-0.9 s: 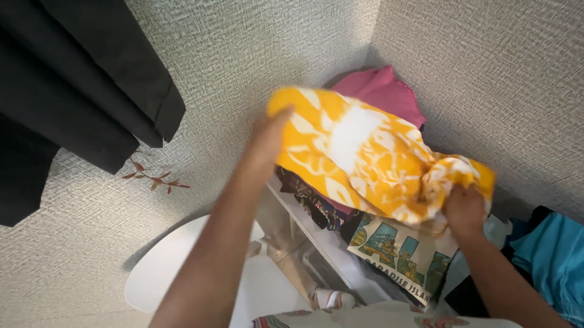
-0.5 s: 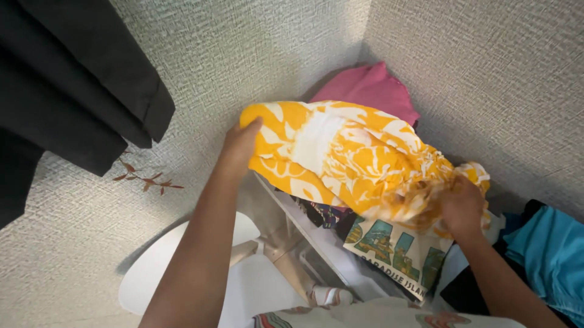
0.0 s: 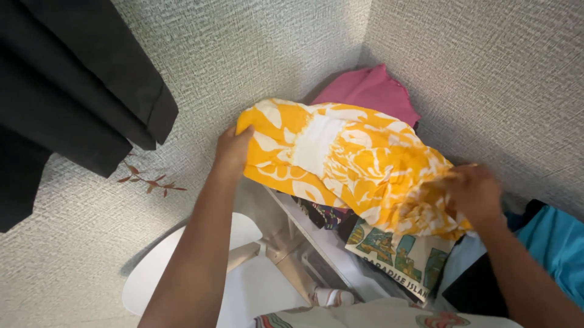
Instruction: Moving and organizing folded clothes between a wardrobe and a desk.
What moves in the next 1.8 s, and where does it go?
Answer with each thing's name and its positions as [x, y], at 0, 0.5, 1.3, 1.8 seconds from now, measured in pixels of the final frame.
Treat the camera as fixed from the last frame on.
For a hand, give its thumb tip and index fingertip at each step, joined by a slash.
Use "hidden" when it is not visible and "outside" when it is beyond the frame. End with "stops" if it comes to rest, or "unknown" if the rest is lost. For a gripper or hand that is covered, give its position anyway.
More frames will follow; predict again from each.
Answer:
left hand: [252, 127]/[254, 126] [248, 126]/[250, 121] [241, 130]/[242, 122] [243, 122]/[251, 126]
right hand: [448, 185]/[451, 172] [401, 232]/[407, 210] [437, 192]/[443, 181] [431, 190]/[433, 160]

